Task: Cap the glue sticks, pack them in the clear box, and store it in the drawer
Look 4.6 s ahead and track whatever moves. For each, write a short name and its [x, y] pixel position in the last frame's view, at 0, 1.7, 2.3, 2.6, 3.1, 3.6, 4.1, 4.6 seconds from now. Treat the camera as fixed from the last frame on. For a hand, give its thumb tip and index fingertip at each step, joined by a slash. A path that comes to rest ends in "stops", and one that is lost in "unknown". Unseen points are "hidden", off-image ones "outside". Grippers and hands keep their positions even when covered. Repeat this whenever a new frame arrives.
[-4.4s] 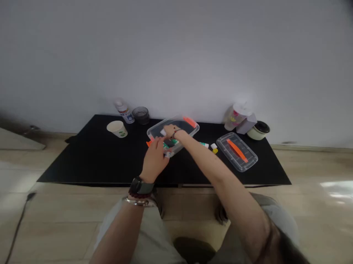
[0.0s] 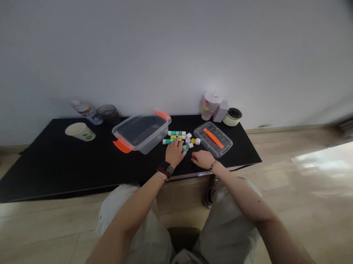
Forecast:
green glue stick: [188, 148] [184, 149] [184, 149] [184, 149] [183, 151] [174, 151] [171, 148] [173, 152]
white glue stick cap: [198, 141] [198, 141] [198, 141] [198, 141] [198, 141] [197, 142] [196, 143] [183, 139]
left hand: [186, 150]/[184, 144] [115, 127]/[131, 157] [150, 144]/[155, 160] [152, 143]/[158, 160] [174, 151]/[169, 157] [177, 158]/[172, 157] [174, 143]/[175, 153] [176, 146]/[178, 156]
right hand: [192, 159]/[194, 160] [234, 127]/[221, 158] [196, 140]/[196, 156] [191, 142]/[194, 156] [189, 152]/[188, 148] [185, 145]/[185, 138] [196, 145]/[197, 142] [182, 139]/[181, 140]

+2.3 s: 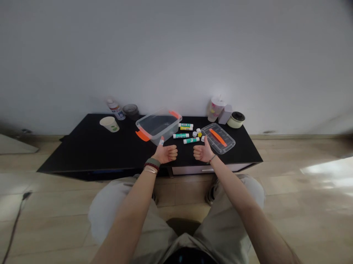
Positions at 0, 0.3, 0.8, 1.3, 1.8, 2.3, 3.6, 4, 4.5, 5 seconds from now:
green glue stick: [191, 140] [191, 140] [190, 144] [184, 142] [182, 138] [183, 140] [186, 143] stops
white glue stick cap: [203, 139] [203, 139] [203, 139] [202, 139] [201, 140] [192, 132] [194, 138] hidden hidden hidden
left hand: [163, 136]/[167, 149] [165, 135]/[169, 149] [182, 143]/[178, 148] [185, 150]/[181, 149] [183, 136]/[183, 145] [185, 137]/[186, 147] [189, 141]/[192, 154] [190, 145]/[188, 151] [189, 150]/[186, 152] [188, 149]/[186, 149]
right hand: [202, 136]/[201, 149] [198, 137]/[199, 149] [195, 147]/[194, 144] [192, 140]/[193, 135] [201, 142]/[202, 139] [191, 132]/[190, 134] [192, 136]/[193, 143] [190, 136]/[194, 143] [189, 138]/[193, 145] [188, 138]/[190, 144]

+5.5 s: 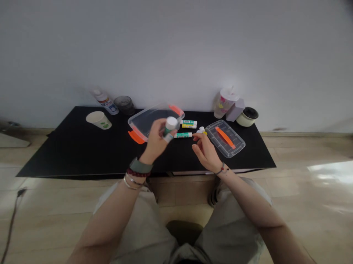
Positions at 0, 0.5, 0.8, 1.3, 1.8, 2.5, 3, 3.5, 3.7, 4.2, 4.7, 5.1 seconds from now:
green glue stick: [169, 130] [158, 123] [155, 133] [154, 135] [154, 136] stops
green glue stick: [183, 135] [183, 135] [183, 135] [183, 135] [183, 135] [188, 135] [186, 138] [182, 140] [181, 140] [183, 142] [185, 152] [190, 154]
white glue stick cap: [172, 122] [158, 119] hidden hidden hidden [146, 133] stops
white glue stick cap: [199, 132] [199, 132] [199, 132] [199, 132] [199, 132] [199, 132] [199, 132] [196, 135] [193, 135] [196, 138] [195, 144] hidden
left hand: [174, 131]/[169, 123] [160, 126]/[157, 113] [159, 133]/[157, 127] [157, 134]/[152, 130] [154, 136]/[151, 132] [188, 139]/[189, 131] [186, 142]/[184, 138] [185, 145]/[182, 140] [185, 143]/[182, 139] [187, 144]/[186, 143] [190, 146]/[189, 154] [195, 153]/[191, 160]
right hand: [192, 146]/[191, 138] [192, 148]/[190, 141] [192, 148]/[190, 141] [195, 147]/[193, 143] [198, 148]/[194, 147] [216, 131]/[214, 133] [206, 132]/[204, 129] [197, 136]/[195, 132] [190, 139]/[189, 134] [194, 142]/[192, 133] [195, 140]/[194, 140] [195, 143]/[200, 151]

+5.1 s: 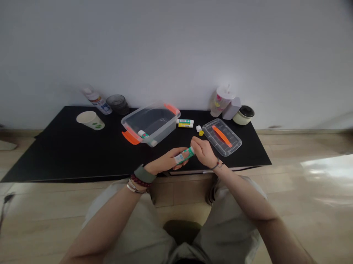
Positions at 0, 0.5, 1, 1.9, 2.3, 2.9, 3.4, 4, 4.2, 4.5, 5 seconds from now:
green glue stick: [186, 154] [187, 152] [188, 151] [188, 152] [185, 151] [154, 120] [154, 134] [154, 137] [151, 135] stops
white glue stick cap: hidden hidden hidden hidden [190, 143] [153, 110] hidden hidden hidden hidden [146, 128]
left hand: [192, 153]/[188, 160] [192, 151]/[188, 157] [193, 151]/[190, 157] [193, 154]/[190, 156] [190, 153]/[190, 139] [158, 117]/[155, 106] [158, 131]/[151, 121] [154, 133]/[150, 129] [156, 130]/[151, 127] [172, 126]/[173, 123] [177, 148]/[179, 148]
right hand: [191, 142]/[196, 150] [191, 138]/[193, 147] [191, 140]/[195, 146] [192, 140]/[194, 148] [186, 145]/[188, 140] [190, 144]/[188, 137] [190, 145]/[189, 139] [192, 144]/[190, 140] [200, 134]/[199, 132] [210, 126]/[208, 125] [196, 131]/[195, 129]

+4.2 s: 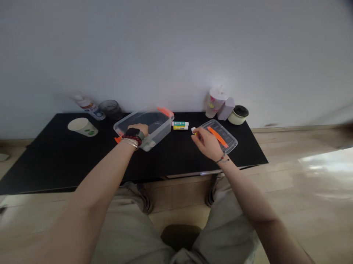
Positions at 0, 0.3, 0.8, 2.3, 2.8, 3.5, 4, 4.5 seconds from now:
green glue stick: [180, 124] [180, 124] [180, 124] [181, 122] [195, 121] [188, 131] [187, 138] [176, 149]
white glue stick cap: [194, 130] [194, 130] hidden [175, 142] [176, 140] [172, 140] [174, 141] [169, 144]
left hand: [151, 134]/[146, 131] [165, 129]/[166, 126] [172, 151]/[174, 151] [173, 135]/[178, 141] [173, 134]/[179, 142] [173, 134]/[176, 144] [173, 135]/[174, 144] [169, 132]/[176, 138]
right hand: [193, 136]/[193, 134] [204, 127]/[203, 126] [192, 133]/[190, 130] [182, 124]/[181, 121] [195, 120]/[195, 120] [184, 135]/[194, 126] [186, 142]/[188, 137] [177, 155]/[177, 148]

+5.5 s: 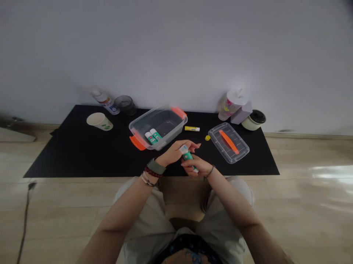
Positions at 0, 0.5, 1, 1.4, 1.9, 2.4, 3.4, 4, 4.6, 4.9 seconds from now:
green glue stick: [189, 158] [188, 154] [187, 154] [163, 118] [163, 132] stops
yellow glue stick: [192, 128] [192, 128] [192, 128] [192, 128] [192, 128] [192, 128] [190, 131] [190, 146] stops
white glue stick cap: hidden hidden [183, 143] [155, 109] hidden hidden [158, 128] stops
yellow glue stick cap: [207, 138] [207, 138] [207, 138] [207, 138] [207, 138] [207, 138] [207, 138] [207, 138] [202, 139] [197, 142]
left hand: [192, 143]/[197, 149] [192, 139]/[191, 146] [188, 145]/[189, 140] [161, 112]/[158, 106] [168, 128]/[161, 126] [165, 131]/[162, 129] [188, 148]/[192, 144] [188, 151]/[188, 142] [191, 148]/[190, 147] [190, 150]/[190, 149]
right hand: [180, 165]/[187, 165] [182, 161]/[186, 161] [180, 158]/[183, 158] [187, 145]/[187, 144] [184, 150]/[183, 150] [185, 150]/[185, 149] [195, 132]/[193, 130] [187, 148]/[184, 147] [202, 141]/[203, 138] [194, 148]/[194, 145]

